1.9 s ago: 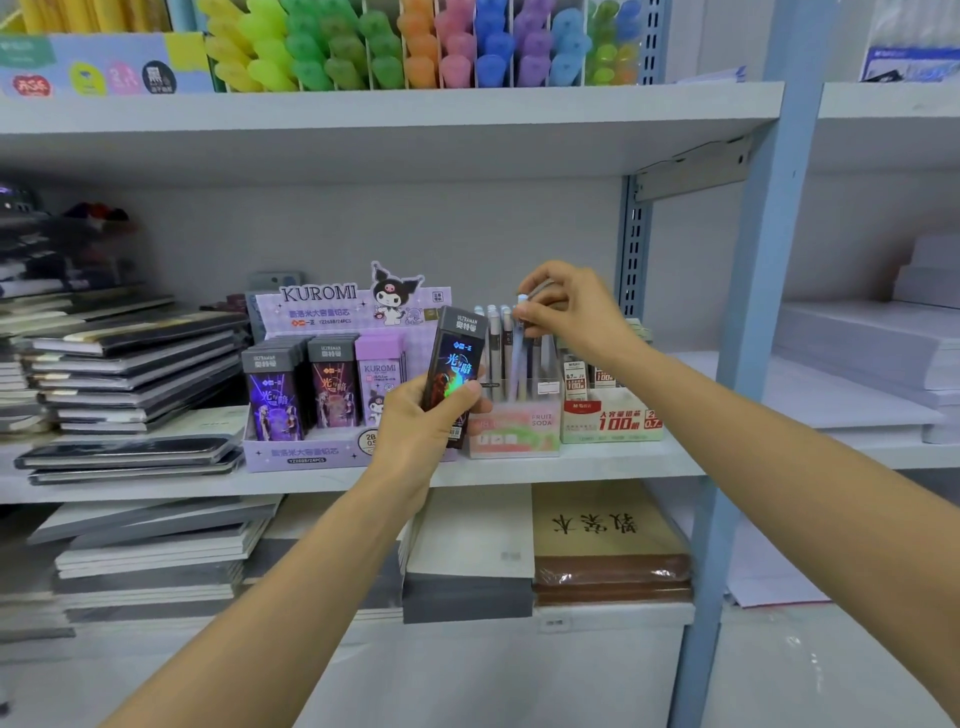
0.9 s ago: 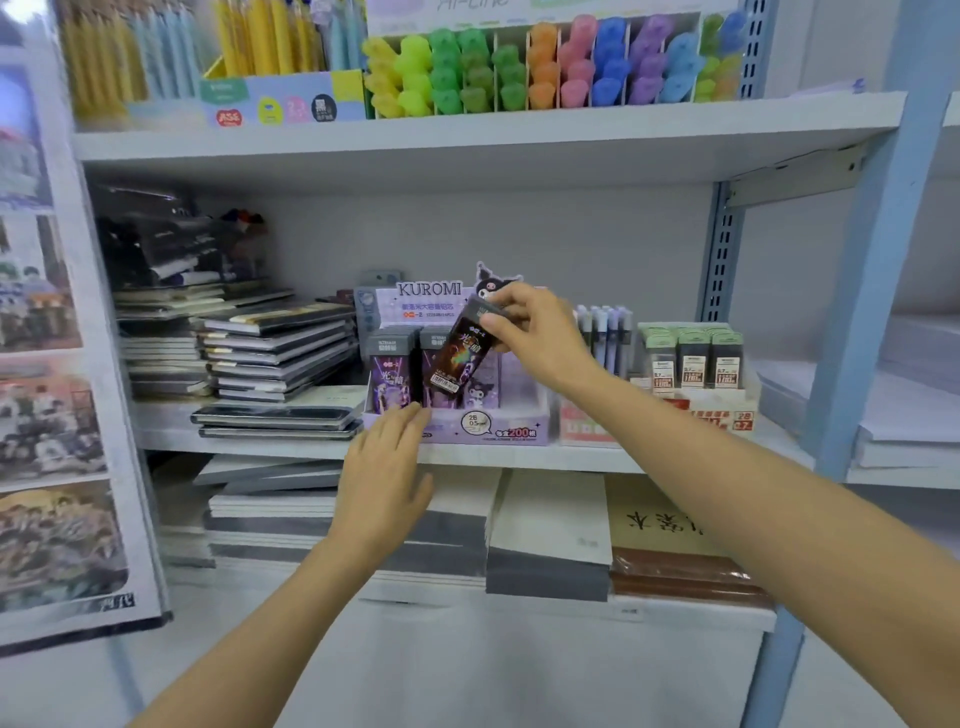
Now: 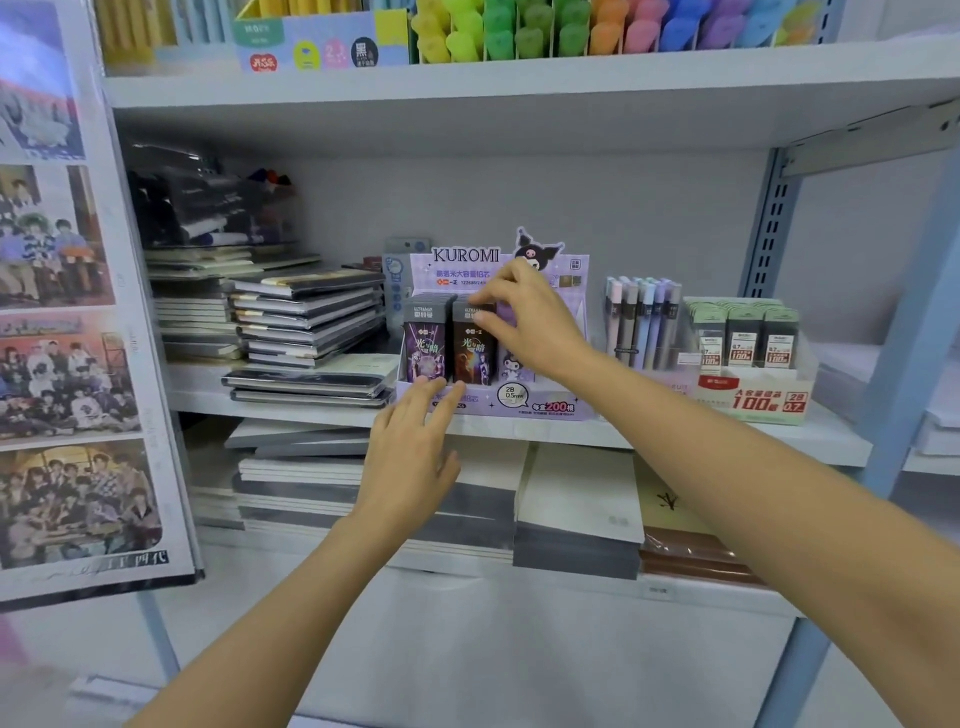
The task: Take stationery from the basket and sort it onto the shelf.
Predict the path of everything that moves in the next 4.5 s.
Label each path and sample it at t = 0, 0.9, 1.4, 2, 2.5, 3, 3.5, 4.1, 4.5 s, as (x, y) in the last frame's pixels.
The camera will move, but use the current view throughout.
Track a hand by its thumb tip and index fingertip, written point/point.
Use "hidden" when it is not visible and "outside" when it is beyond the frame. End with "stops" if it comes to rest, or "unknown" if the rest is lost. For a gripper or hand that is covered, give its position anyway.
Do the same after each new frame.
light blue mechanical pencil: hidden hidden outside outside outside outside outside (631, 715) (613, 720)
left hand: (450, 448)/(457, 380) outside outside outside outside outside outside outside outside
right hand: (477, 313)/(474, 298) outside outside outside outside outside outside (600, 708)/(589, 727) (588, 699)/(569, 721)

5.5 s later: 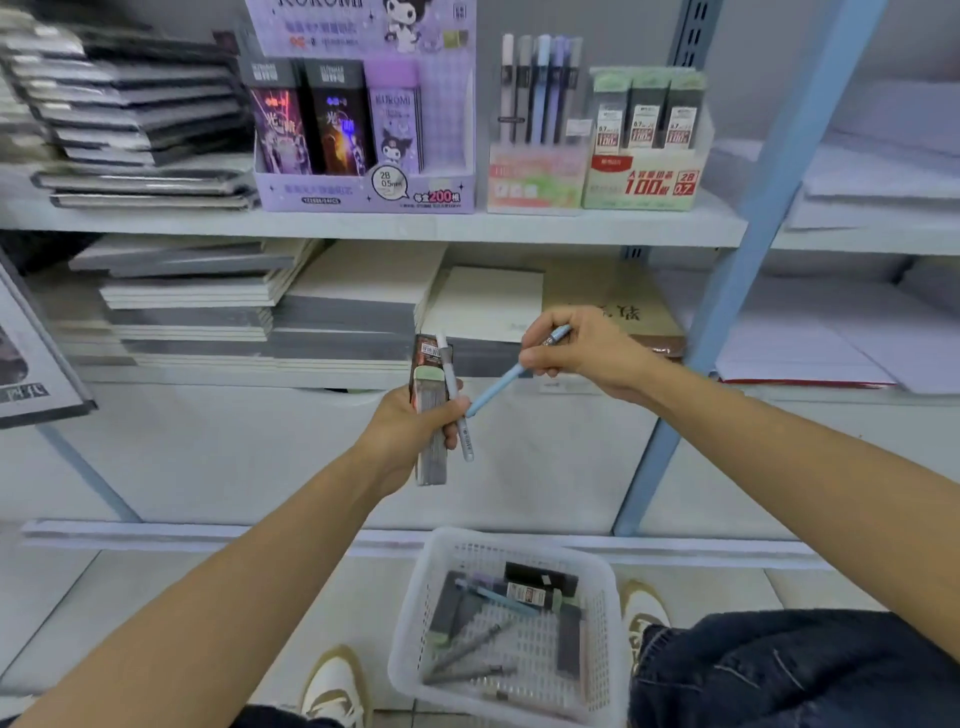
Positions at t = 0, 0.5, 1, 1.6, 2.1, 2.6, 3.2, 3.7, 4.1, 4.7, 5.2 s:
orange holographic lead case: (427, 357) (432, 111) (435, 77) (433, 83) (449, 82) (477, 90) (462, 93) (479, 115) (464, 117) (468, 120) (494, 124)
light blue mechanical pencil: (514, 372) (606, 25) (570, 72) (558, 89) (564, 71) (564, 71) (564, 71) (564, 71) hidden hidden hidden
white-grey mechanical pencil: (456, 398) (469, 168) (471, 134) (470, 141) (486, 143) (536, 126) (609, 37) (587, 81) (578, 85) (571, 95) hidden
green-capped lead case: (430, 426) (439, 208) (440, 169) (438, 174) (450, 177) (468, 186) (460, 183) (470, 197) (473, 192) (477, 195) (512, 195)
left hand: (466, 397)/(463, 398) (488, 181)/(486, 183) (487, 146)/(479, 148) (486, 153)/(481, 149) (501, 154)/(492, 156) (527, 163)/(519, 143) (495, 140)/(504, 138) (488, 159)/(514, 149) (498, 150)/(506, 146) (504, 152)/(507, 155) (543, 152)/(543, 146)
right hand: (523, 361)/(524, 348) outside (582, 38)/(574, 30) (570, 19)/(572, 17) (567, 2)/(576, 1) (562, 43)/(554, 37) outside (596, 12)/(600, 19) (580, 22)/(579, 5) (574, 36)/(573, 42) (515, 118)/(538, 103)

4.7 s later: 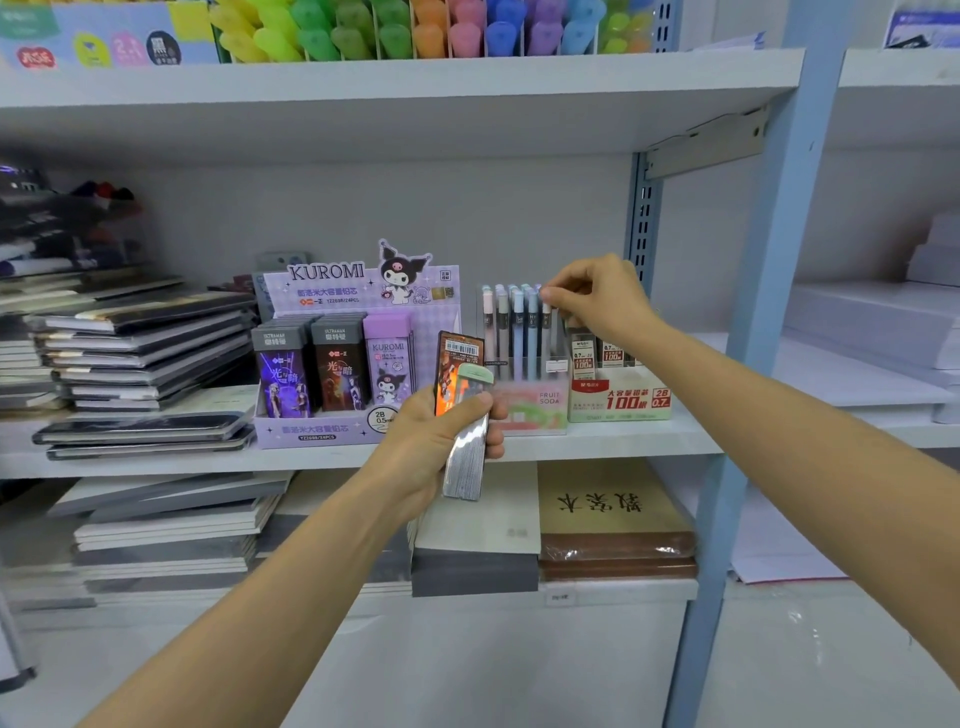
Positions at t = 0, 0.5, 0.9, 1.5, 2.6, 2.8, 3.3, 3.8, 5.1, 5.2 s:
orange holographic lead case: (456, 369) (480, 379) (515, 392) (526, 378) (520, 400) (521, 411) (391, 449) (371, 366) (331, 378) (331, 378)
green-capped lead case: (468, 432) (501, 437) (552, 397) (669, 299) (584, 349) stops
left hand: (491, 395)/(494, 394) (528, 403)/(527, 393) (567, 402)/(566, 398) (548, 375)/(561, 375) (539, 399)/(539, 386) (549, 416)/(538, 399) (374, 404)/(352, 383) (337, 462)/(317, 399) (328, 535)/(329, 469) (348, 579)/(361, 527)
right hand: (543, 289)/(542, 292) (499, 373)/(518, 354) (579, 354)/(553, 331) (691, 239)/(711, 251) (586, 296)/(581, 291) (529, 346)/(517, 330) (434, 425)/(429, 417) (402, 319)/(398, 322) (353, 438)/(341, 434) (376, 540)/(365, 545)

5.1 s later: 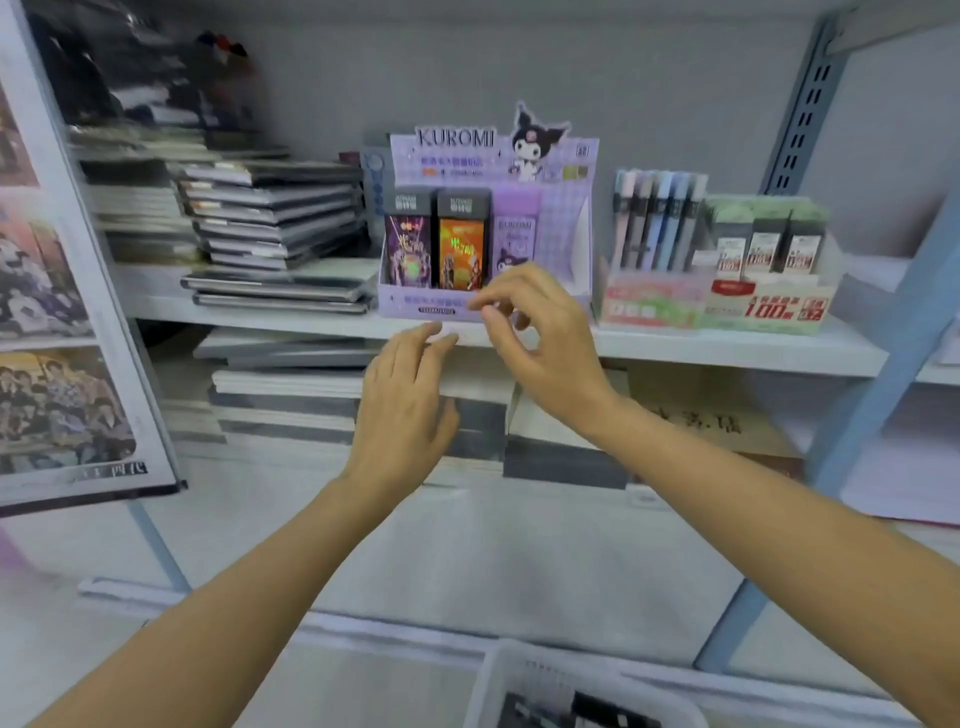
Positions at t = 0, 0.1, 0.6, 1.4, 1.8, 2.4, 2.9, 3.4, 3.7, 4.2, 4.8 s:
light blue mechanical pencil: hidden outside (552, 717) outside outside (548, 723) (477, 690) (483, 676) (514, 616) (560, 542) (756, 350)
green-capped lead case: hidden hidden hidden outside outside outside (453, 722) (463, 710) (486, 655) (514, 567) (621, 383)
green-capped lead case: hidden outside outside outside outside outside outside outside (542, 637) (574, 543) (713, 361)
left hand: (444, 402)/(449, 339) (457, 446)/(471, 402) outside/(481, 679) outside/(476, 697) outside/(494, 718) outside (472, 718)/outside (478, 704)/(480, 724) (520, 644)/(509, 667) (558, 540)/(554, 553) (641, 363)/(653, 371)
right hand: (488, 304)/(475, 300) (495, 410)/(484, 414) outside/(546, 696) outside outside (530, 687)/(537, 716) outside/(504, 721) (526, 721)/(526, 706) (558, 617)/(554, 606) (591, 545)/(579, 560) (720, 322)/(716, 304)

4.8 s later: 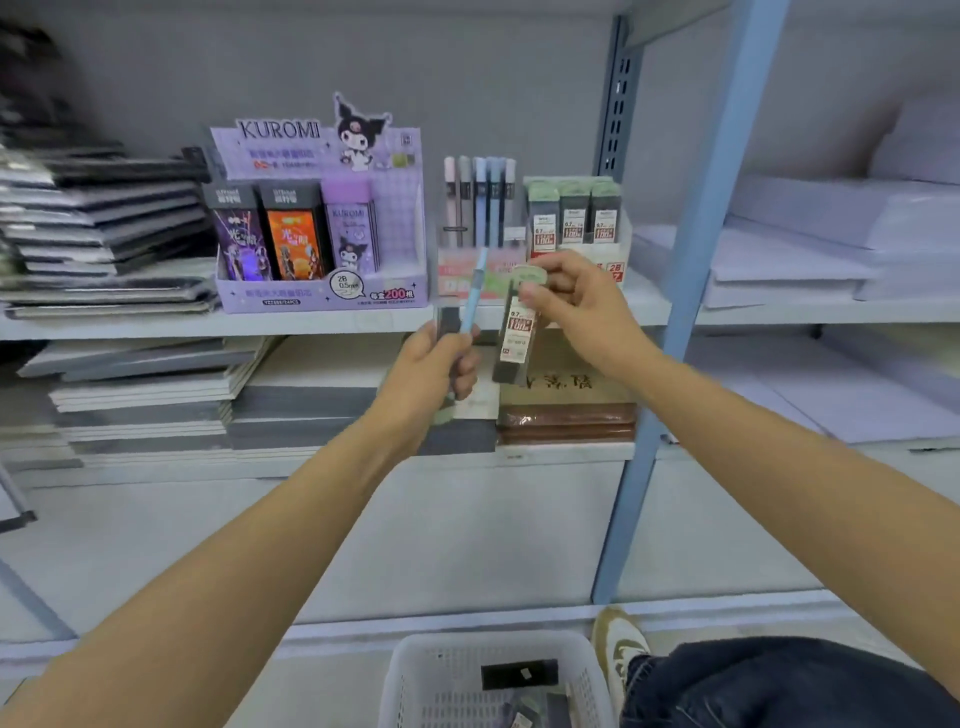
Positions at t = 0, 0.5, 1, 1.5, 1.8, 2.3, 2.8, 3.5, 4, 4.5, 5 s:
light blue mechanical pencil: (471, 305) (489, 229) (499, 242) (528, 240) (517, 222) (500, 166) (463, 189) (446, 197) (458, 176) stops
green-capped lead case: (447, 353) (463, 268) (458, 274) (447, 289) (425, 291) (394, 238) (396, 243) (394, 251) (440, 221) (510, 221) (553, 240)
green-capped lead case: (519, 324) (579, 190) (546, 229) (546, 225) (545, 223) (544, 218) hidden hidden hidden hidden hidden
left hand: (465, 333)/(473, 338) (480, 242)/(502, 241) (491, 253)/(508, 256) (495, 268)/(502, 272) (470, 255)/(478, 272) (398, 214)/(412, 225) (397, 218)/(415, 231) (406, 235)/(417, 231) (435, 237)/(421, 223) (489, 170)/(501, 201) (556, 253)/(551, 262)
right hand: (521, 291)/(519, 276) (593, 156)/(592, 146) (553, 204)/(549, 188) (548, 215)/(540, 200) (557, 186)/(544, 177) (524, 127)/(522, 127) (461, 157)/(463, 145) (436, 163)/(452, 167) (486, 174)/(473, 157) (538, 226)/(527, 212) (560, 198)/(547, 180)

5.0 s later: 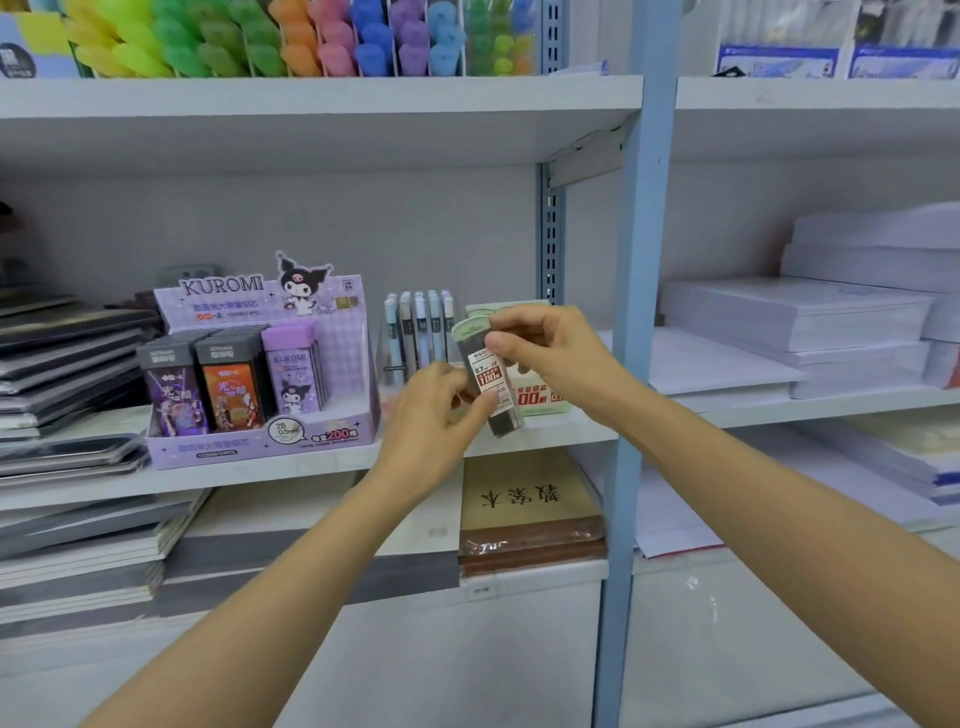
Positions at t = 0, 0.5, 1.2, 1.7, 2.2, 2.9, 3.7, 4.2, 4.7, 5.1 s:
green-capped lead case: (489, 375) (501, 317) (483, 354) stops
green-capped lead case: hidden hidden hidden outside outside outside outside outside (240, 536) (134, 422)
purple mechanical pencil: hidden hidden hidden outside outside outside outside outside (211, 559) (103, 437)
purple-black holographic lead case: hidden hidden hidden outside outside outside outside outside (375, 522) (305, 342)
left hand: (493, 388)/(490, 394) (451, 423)/(459, 358) (453, 433)/(461, 361) outside outside outside outside outside (271, 514)/(281, 537) (185, 420)/(214, 424)
right hand: (489, 339)/(476, 322) (522, 290)/(520, 290) (503, 350)/(497, 322) outside/(523, 723) outside outside outside outside/(457, 680) (388, 493)/(379, 480) (304, 317)/(300, 307)

